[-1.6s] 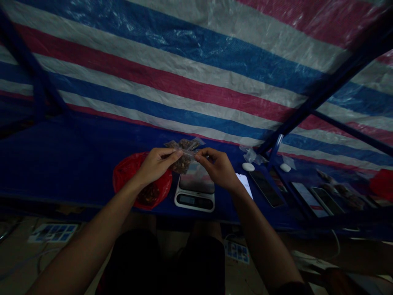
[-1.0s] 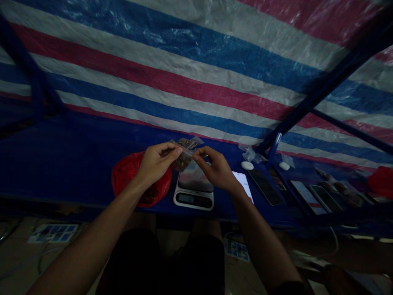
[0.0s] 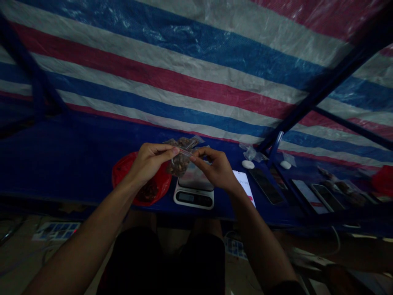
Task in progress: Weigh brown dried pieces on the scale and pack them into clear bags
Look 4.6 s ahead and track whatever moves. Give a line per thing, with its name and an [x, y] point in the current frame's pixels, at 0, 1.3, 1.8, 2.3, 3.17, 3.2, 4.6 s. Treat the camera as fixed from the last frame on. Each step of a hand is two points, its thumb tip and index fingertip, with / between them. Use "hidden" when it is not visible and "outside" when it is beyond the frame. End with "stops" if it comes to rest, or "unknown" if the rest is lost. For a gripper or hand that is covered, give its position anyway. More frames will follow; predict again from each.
red plastic bag of dried pieces: [141, 181] [143, 170] [149, 173] [152, 176] stops
small clear zip bag: [180, 162] [195, 151] [195, 151] [194, 153] [182, 155] [180, 157] [152, 158]
right hand: [188, 158]/[192, 163] [178, 166]/[173, 152] [180, 163]/[172, 151] [199, 151]/[202, 155] [175, 152]/[181, 158] [171, 154]/[178, 161] [203, 131]/[204, 139]

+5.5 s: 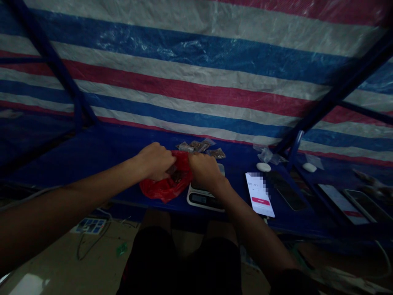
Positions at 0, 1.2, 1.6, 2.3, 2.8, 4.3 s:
red plastic bag of dried pieces: [166, 180] [167, 181] [168, 177] [156, 184] stops
small clear zip bag: [170, 170] [171, 167] [153, 174] [145, 165] [182, 152] [230, 164]
small clear zip bag: [217, 153] [217, 153] [217, 153] [217, 153] hidden [219, 145]
left hand: [170, 173]/[166, 166] [169, 169]/[170, 165] [159, 179]/[156, 177] [152, 170]/[151, 166] [179, 174]/[176, 141] [180, 188]/[185, 164]
right hand: [195, 165]/[190, 163] [195, 164]/[192, 165] [198, 157]/[194, 157] [182, 165]/[186, 147] [195, 152]/[196, 153] [223, 141]/[222, 145]

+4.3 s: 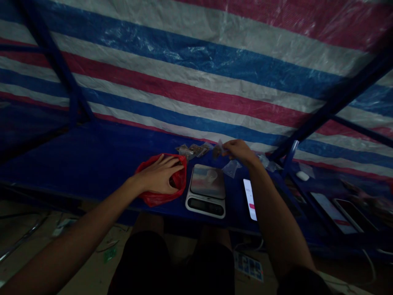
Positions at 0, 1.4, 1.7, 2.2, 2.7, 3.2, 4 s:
small clear zip bag: [219, 150] [168, 173] [168, 176] [168, 179] [167, 170] [166, 163] [164, 169]
left hand: [178, 191]/[184, 167] [171, 165]/[163, 177] [168, 169]/[164, 178] [168, 175]/[164, 181] [175, 179]/[173, 161] [175, 168]/[174, 161] [156, 173]/[165, 166]
right hand: [223, 146]/[222, 150] [165, 170]/[171, 177] [165, 170]/[168, 179] [168, 171]/[169, 182] [172, 167]/[172, 175] [176, 160]/[178, 167] [184, 162]/[192, 171]

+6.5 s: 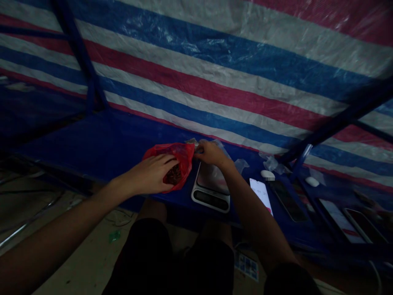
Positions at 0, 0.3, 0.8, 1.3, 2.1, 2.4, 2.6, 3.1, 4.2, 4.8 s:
small clear zip bag: [195, 147] [196, 145] [212, 131] [172, 156] [176, 160] [173, 159] [171, 158] [176, 152] [176, 158] [172, 156]
left hand: [173, 181]/[180, 163] [177, 182]/[184, 160] [182, 157]/[184, 150] [172, 154]/[170, 151] [174, 160]/[169, 154] [178, 171]/[175, 146] [179, 162]/[176, 152] [180, 161]/[176, 158] [172, 164]/[173, 157] [170, 167]/[179, 151]
right hand: [193, 154]/[196, 151] [193, 151]/[196, 149] [212, 138]/[212, 130] [183, 156]/[177, 151] [179, 162]/[181, 165] [180, 160]/[180, 164] [181, 156]/[181, 161] [199, 150]/[199, 150] [199, 155]/[202, 157] [185, 169]/[182, 165]

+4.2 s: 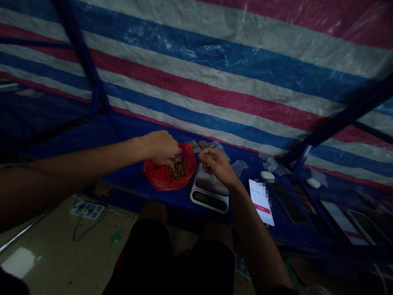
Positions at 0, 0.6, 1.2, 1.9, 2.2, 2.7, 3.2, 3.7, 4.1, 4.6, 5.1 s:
small clear zip bag: [175, 159] [171, 157] [182, 170] [233, 169] [236, 169] [237, 168] stops
small clear zip bag: [203, 145] [203, 145] [203, 145] [209, 145] [208, 146] [200, 123] [198, 166] [193, 174] [191, 177] [188, 171] [179, 154]
left hand: [172, 165]/[173, 158] [169, 168]/[178, 152] [186, 177]/[190, 174] [215, 146]/[208, 146] [208, 149]/[206, 146] [203, 125]/[201, 129] [200, 177]/[194, 177] [195, 175]/[189, 180] [191, 178]/[187, 184] [195, 191]/[193, 159] [186, 158]/[183, 152]
right hand: [197, 156]/[200, 158] [183, 170]/[181, 166] [188, 183]/[187, 182] [236, 164]/[234, 163] [241, 164]/[238, 166] [224, 163]/[220, 167] [194, 164]/[196, 178] [192, 171]/[194, 182] [190, 174]/[193, 185] [191, 169]/[192, 177] [192, 156]/[194, 165]

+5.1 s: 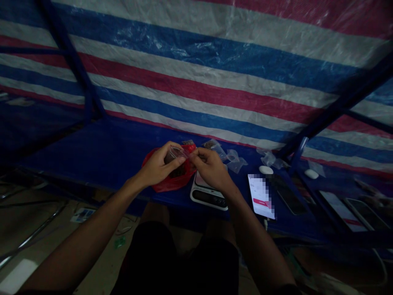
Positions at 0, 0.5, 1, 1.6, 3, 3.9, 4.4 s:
small clear zip bag: [176, 155] [174, 159] [175, 158] [178, 156] [233, 165] [240, 164] [240, 164]
small clear zip bag: [209, 144] [209, 144] [209, 144] [209, 144] [211, 143] [188, 166] [183, 169]
left hand: [184, 158]/[181, 153] [171, 162]/[176, 156] [170, 159]/[176, 158] [174, 164]/[179, 156] [209, 149]/[209, 139] [182, 172]/[192, 159] [187, 164]/[179, 176]
right hand: [189, 156]/[192, 165] [195, 158]/[199, 167] [192, 162]/[197, 170] [192, 164]/[189, 164] [234, 161]/[231, 163] [194, 165]/[196, 170] [179, 168]/[183, 171]

